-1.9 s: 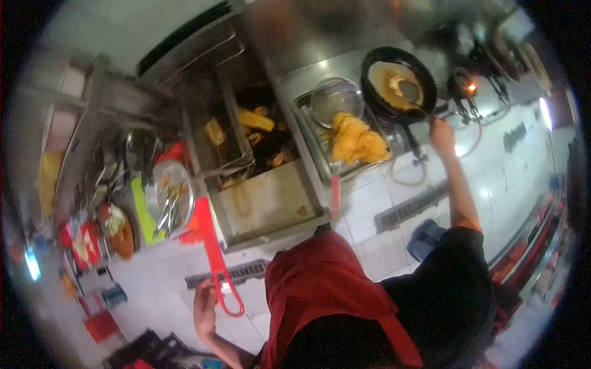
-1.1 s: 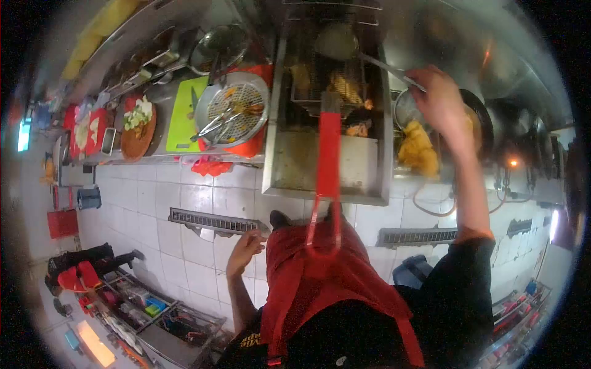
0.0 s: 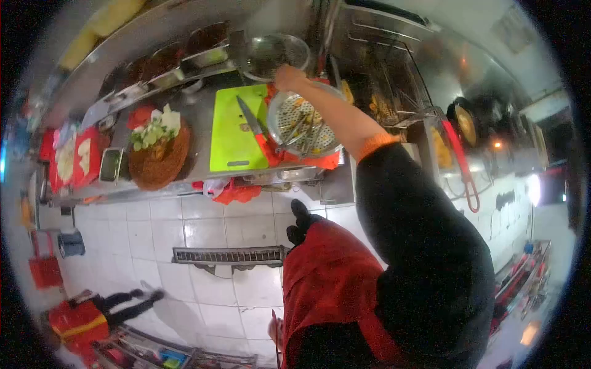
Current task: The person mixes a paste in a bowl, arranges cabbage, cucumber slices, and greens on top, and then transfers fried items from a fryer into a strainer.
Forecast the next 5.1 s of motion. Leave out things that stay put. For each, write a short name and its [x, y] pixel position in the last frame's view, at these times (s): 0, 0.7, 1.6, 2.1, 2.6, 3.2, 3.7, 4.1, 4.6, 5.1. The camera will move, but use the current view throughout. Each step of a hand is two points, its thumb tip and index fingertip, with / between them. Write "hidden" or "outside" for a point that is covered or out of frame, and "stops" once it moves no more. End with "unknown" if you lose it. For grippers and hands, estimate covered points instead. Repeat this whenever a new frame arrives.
large perforated metal skimmer: [272, 57] [382, 110] [354, 100] [367, 108] [382, 142] [344, 97] [370, 122] [366, 127] [386, 128] [398, 130]
rectangular fried tofu block: [352, 104] [352, 104] [346, 91] [361, 106] [374, 141] [323, 108] stops
steel tongs: [295, 132] [295, 132] [295, 132] [295, 132] [306, 116] [291, 106] [283, 113] stops
left hand: [273, 314]/[275, 311] [238, 236]/[236, 229] [234, 273]/[238, 272] [273, 157]/[264, 148] [298, 135]/[296, 116] [284, 115]/[281, 98] [285, 131]/[274, 111] [257, 200]/[251, 189] [257, 221]/[254, 215] [257, 218]/[251, 213]
right hand: [284, 86]/[287, 75] [402, 195]/[410, 178] [359, 127]/[359, 117] [380, 163]/[384, 147] [398, 211]/[400, 196] [374, 180]/[377, 150] [396, 165]/[393, 148] [392, 153]/[384, 142] [386, 147]/[384, 144] [392, 159]/[400, 149]

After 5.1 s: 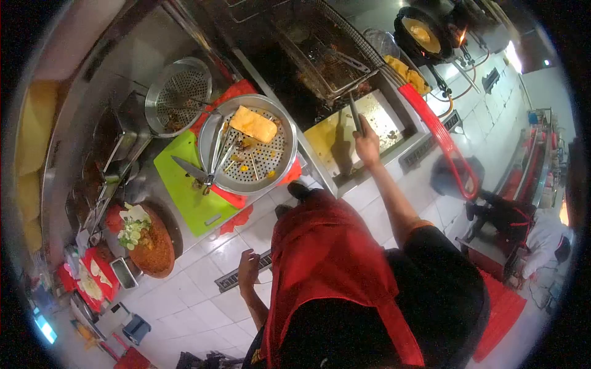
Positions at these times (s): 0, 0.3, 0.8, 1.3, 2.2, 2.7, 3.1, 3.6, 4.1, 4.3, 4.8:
large perforated metal skimmer: [349, 94] [333, 101] [340, 102] [304, 93] [292, 86] [298, 84] [290, 81] [300, 83] [297, 98] [292, 94] [300, 99]
long fried chicken piece: hidden hidden [261, 50] [261, 50] [261, 50] [261, 50] [261, 50] [261, 50] [283, 91] [283, 85] [291, 85]
left hand: [257, 253]/[251, 248] [255, 250]/[248, 245] [254, 257]/[249, 251] [250, 259]/[246, 254] [245, 261]/[248, 259] [249, 262]/[247, 256] [249, 266]/[249, 261] [245, 256]/[243, 252] stops
right hand: [356, 133]/[361, 114] [346, 134]/[347, 110] [360, 153]/[358, 131] [314, 115]/[314, 102] [290, 99]/[287, 101] [302, 101]/[303, 97] [291, 92]/[285, 92] [309, 111]/[309, 92] [325, 134]/[322, 112] [323, 137]/[322, 113] [335, 148]/[333, 123]

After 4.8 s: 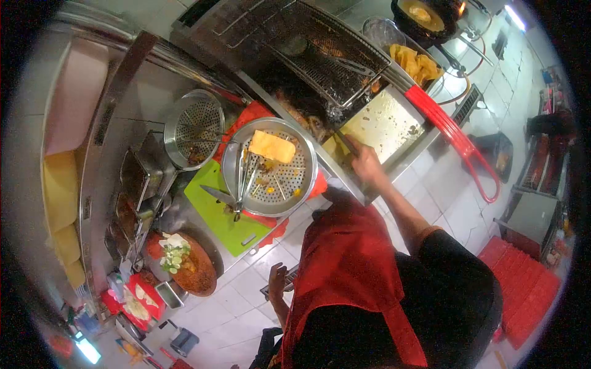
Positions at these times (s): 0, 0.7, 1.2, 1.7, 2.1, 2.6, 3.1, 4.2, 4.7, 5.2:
large perforated metal skimmer: [312, 113] [312, 112] [314, 113] [330, 106] [337, 109] [344, 112] [356, 113] [316, 69] [295, 74] [296, 75]
long fried chicken piece: [294, 111] [295, 108] [294, 109] [306, 97] [301, 119] stops
left hand: [286, 268]/[282, 261] [286, 265]/[284, 259] [286, 264]/[283, 259] [287, 263]/[285, 258] [287, 263]/[284, 258] [286, 263]/[283, 259] [282, 264]/[280, 259] [285, 285]/[284, 281] [291, 292]/[289, 287] [287, 284]/[288, 280]
right hand: [356, 156]/[349, 131] [350, 160]/[345, 139] [346, 145]/[341, 132] [354, 145]/[352, 123] [361, 156]/[356, 131] [364, 152]/[364, 133] [368, 122]/[365, 119] [316, 90]/[316, 85] [298, 86]/[300, 84] [306, 101]/[306, 93]

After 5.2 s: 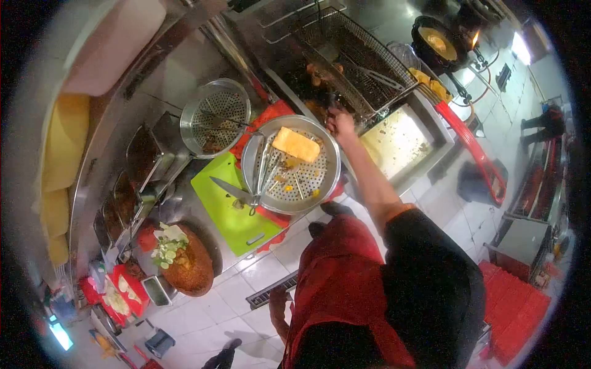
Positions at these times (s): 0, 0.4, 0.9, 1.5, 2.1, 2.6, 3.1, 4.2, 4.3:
large perforated metal skimmer: [325, 81] [336, 107] [369, 159] [298, 177] [381, 117] [369, 115] [363, 131] [333, 117] [335, 114]
scoop of fried shrimp: [320, 74] [333, 99] [367, 139] [291, 160] [285, 174] stops
fried sausage piece: hidden hidden hidden hidden hidden [354, 119] [351, 136] [294, 162] [294, 162]
left hand: [285, 290]/[286, 286] [280, 285]/[280, 279] [274, 277]/[273, 272] [277, 283]/[275, 277] [308, 288]/[307, 284] [324, 292]/[321, 287] [320, 282]/[319, 277] [315, 285]/[315, 280] [317, 285]/[316, 280]
right hand: [332, 107]/[332, 100] [364, 148]/[361, 134] [411, 217]/[408, 197] [376, 239]/[369, 217] [420, 148]/[409, 127] [416, 118]/[411, 115] [423, 161]/[411, 146] [394, 187]/[390, 161] [388, 178]/[386, 152]

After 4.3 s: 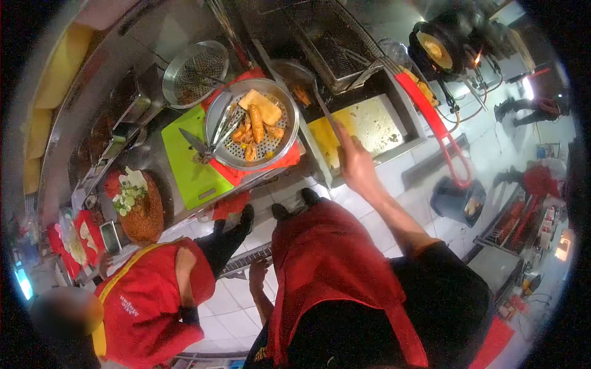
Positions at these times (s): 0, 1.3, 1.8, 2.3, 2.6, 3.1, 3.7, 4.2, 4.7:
large perforated metal skimmer: [295, 76] [292, 67] [302, 73] [326, 114] [312, 105] [323, 89] [354, 84] [352, 81] [354, 79]
few fried shrimp: hidden hidden [292, 77] [310, 114] [289, 110] [271, 126] stops
left hand: [263, 259]/[264, 254] [264, 265]/[263, 260] [267, 255]/[267, 251] [236, 190]/[233, 178] [214, 163]/[213, 159] [220, 172]/[218, 170] [229, 236]/[227, 235] [227, 217]/[224, 214] [235, 187]/[236, 181]
right hand: [341, 148]/[340, 119] [303, 86]/[301, 85] [331, 124]/[331, 107] [381, 174]/[373, 156] [368, 189]/[362, 163] [380, 170]/[379, 141] [372, 110]/[371, 96] [362, 84]/[362, 85] [361, 89]/[358, 81]

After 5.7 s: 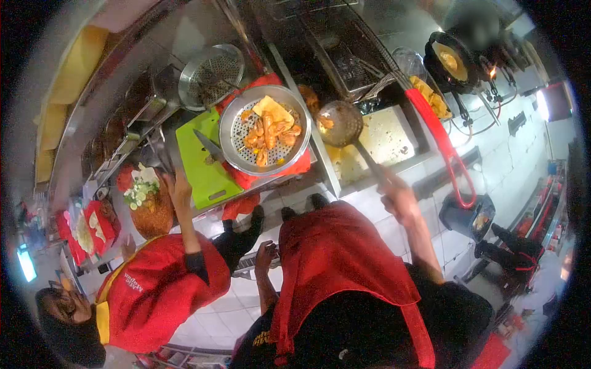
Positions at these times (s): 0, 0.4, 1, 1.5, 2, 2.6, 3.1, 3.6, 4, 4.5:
large perforated metal skimmer: [340, 125] [303, 109] [325, 103] [325, 109] [326, 111] [342, 112] [327, 113] [330, 110] [320, 104] [331, 111]
small fried shrimp: [325, 123] [286, 108] [251, 118] stops
left hand: [269, 241]/[270, 237] [271, 242]/[273, 239] [267, 249]/[272, 249] [270, 252]/[274, 252] [246, 222]/[246, 218] [224, 192]/[226, 188] [227, 197]/[222, 196] [225, 204]/[222, 204] [224, 208]/[223, 208] [223, 213]/[226, 212]
right hand: [382, 186]/[380, 165] [369, 191]/[364, 162] [364, 168]/[362, 142] [347, 149]/[347, 128] [349, 159]/[349, 136] [363, 159]/[362, 136] [352, 164]/[352, 141] [344, 138]/[347, 121] [341, 148]/[341, 126] [352, 142]/[345, 127]

